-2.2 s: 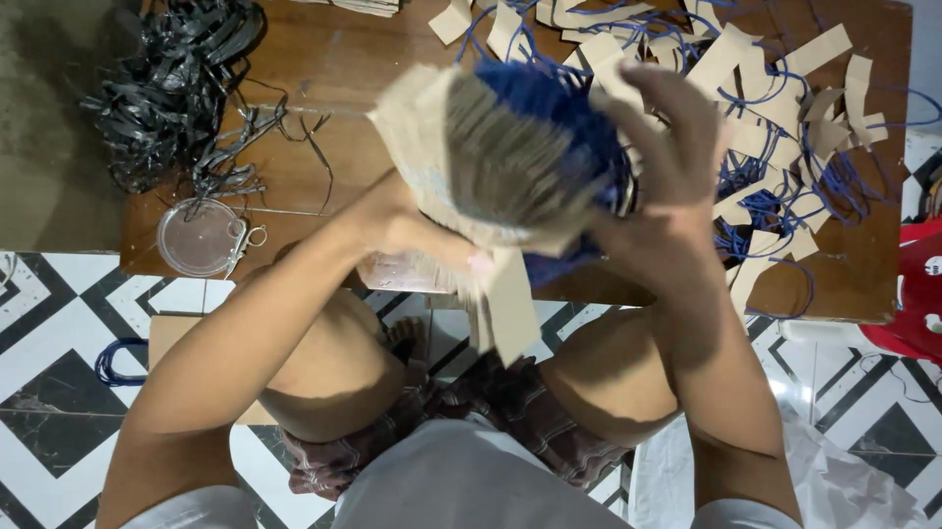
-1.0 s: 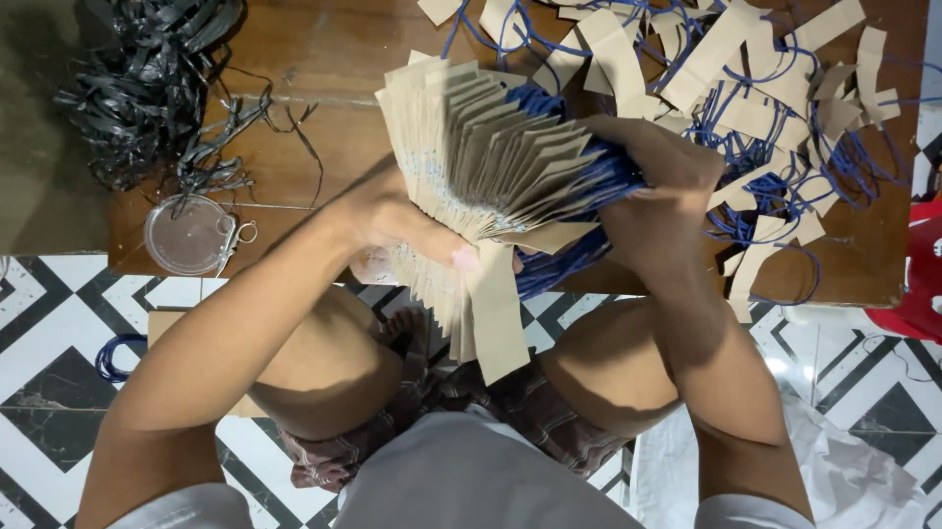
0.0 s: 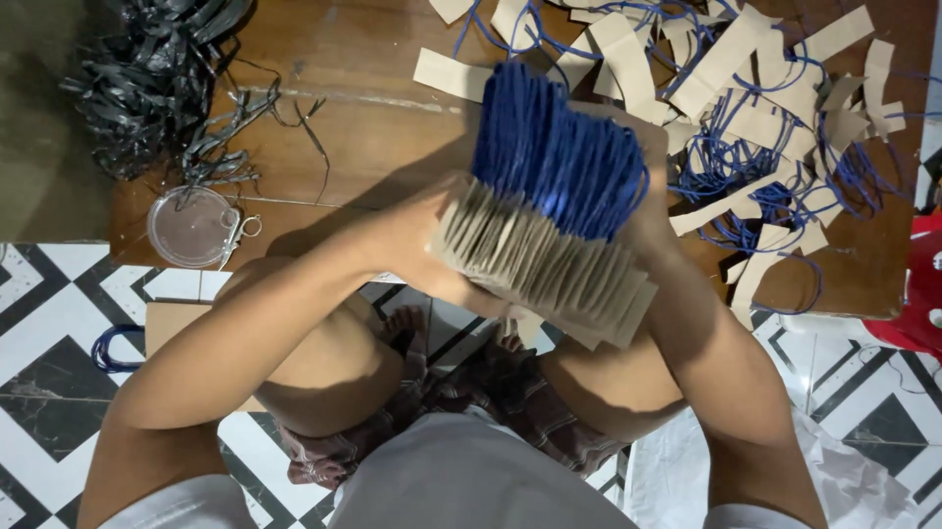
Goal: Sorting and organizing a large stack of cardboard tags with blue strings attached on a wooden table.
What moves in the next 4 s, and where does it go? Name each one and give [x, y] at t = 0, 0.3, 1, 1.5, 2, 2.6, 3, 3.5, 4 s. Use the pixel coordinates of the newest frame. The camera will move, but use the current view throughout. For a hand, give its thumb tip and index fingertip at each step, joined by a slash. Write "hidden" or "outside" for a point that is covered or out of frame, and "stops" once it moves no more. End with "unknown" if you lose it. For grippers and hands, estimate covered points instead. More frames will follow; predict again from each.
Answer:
stack of cardboard tags with blue strings: [545, 228] [536, 234] [540, 198] [522, 174] [554, 144] [447, 82] [435, 83] [479, 103] [474, 105]
cardboard tag with blue string: hidden hidden hidden hidden hidden [617, 69] [700, 68] [569, 109] [641, 49]
left hand: [526, 318]/[512, 272] [486, 319]/[517, 271] [502, 292]/[546, 213] [550, 246]/[560, 192] [577, 202]/[587, 156] [483, 95]/[464, 50] [464, 96]/[475, 55] [535, 141]/[533, 95] [525, 145]/[524, 92]
right hand: [572, 125]/[588, 75] [553, 151]/[576, 124] [547, 181]/[573, 88] [552, 161]/[570, 94] [590, 104]/[590, 60] [611, 103]/[629, 51] [728, 57]/[719, 23] [562, 141]/[568, 79] [640, 110]/[678, 20]

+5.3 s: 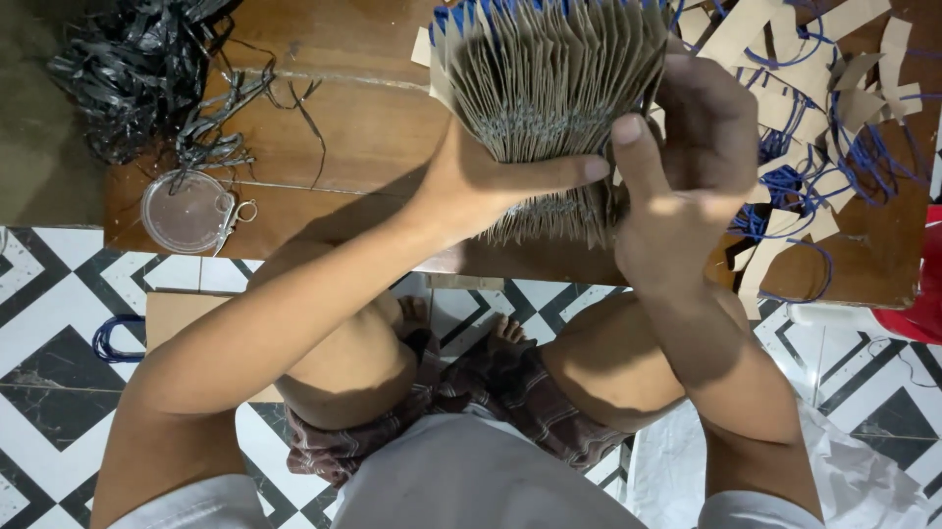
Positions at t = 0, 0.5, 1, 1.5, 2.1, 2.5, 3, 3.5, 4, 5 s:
stack of cardboard tags with blue strings: [545, 118] [526, 102] [508, 97] [506, 93] [514, 98] [512, 97] [517, 98] [494, 85] [414, 57] [459, 61]
cardboard tag with blue string: hidden hidden hidden hidden hidden hidden hidden hidden [678, 45] [850, 36]
left hand: [593, 181]/[589, 92] [585, 157]/[576, 82] [563, 147]/[553, 70] [567, 141]/[551, 64] [573, 151]/[564, 101] [564, 159]/[563, 111] [565, 157]/[557, 103] [557, 137]/[551, 84] [451, 37]/[441, 4] [491, 66]/[496, 40]
right hand: [621, 130]/[676, 68] [599, 141]/[628, 47] [586, 158]/[599, 73] [574, 151]/[607, 70] [562, 171]/[591, 97] [581, 162]/[599, 107] [605, 168]/[589, 113] [549, 164]/[557, 105] [665, 39]/[672, 24] [778, 100]/outside

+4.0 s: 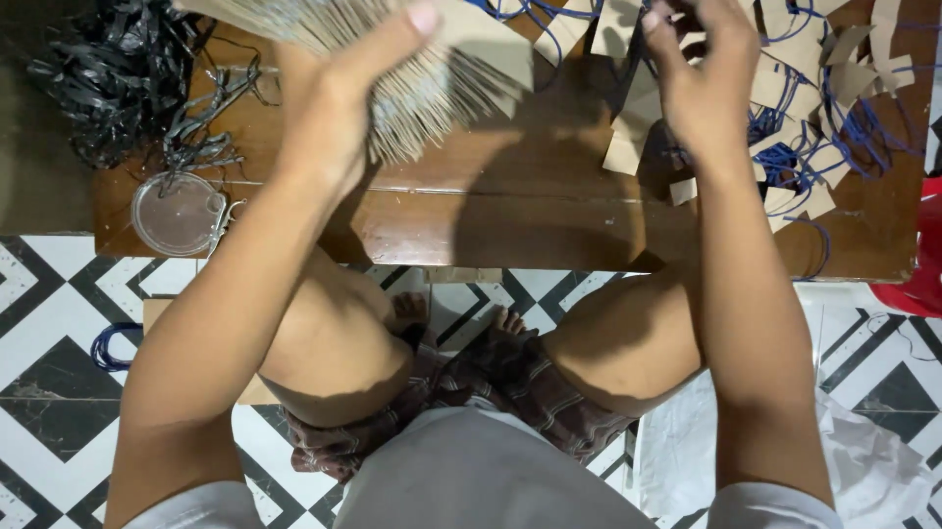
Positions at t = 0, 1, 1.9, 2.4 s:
stack of cardboard tags with blue strings: [390, 51] [437, 55] [431, 68] [505, 118]
cardboard tag with blue string: [662, 29] [835, 13] [656, 164] [583, 178]
left hand: [426, 29]/outside [470, 58]/[475, 31] [458, 80]/[458, 14] [553, 155]/[550, 87]
right hand: [649, 24]/[656, 7] [765, 82]/outside [713, 100]/[722, 100] [596, 127]/[622, 80]

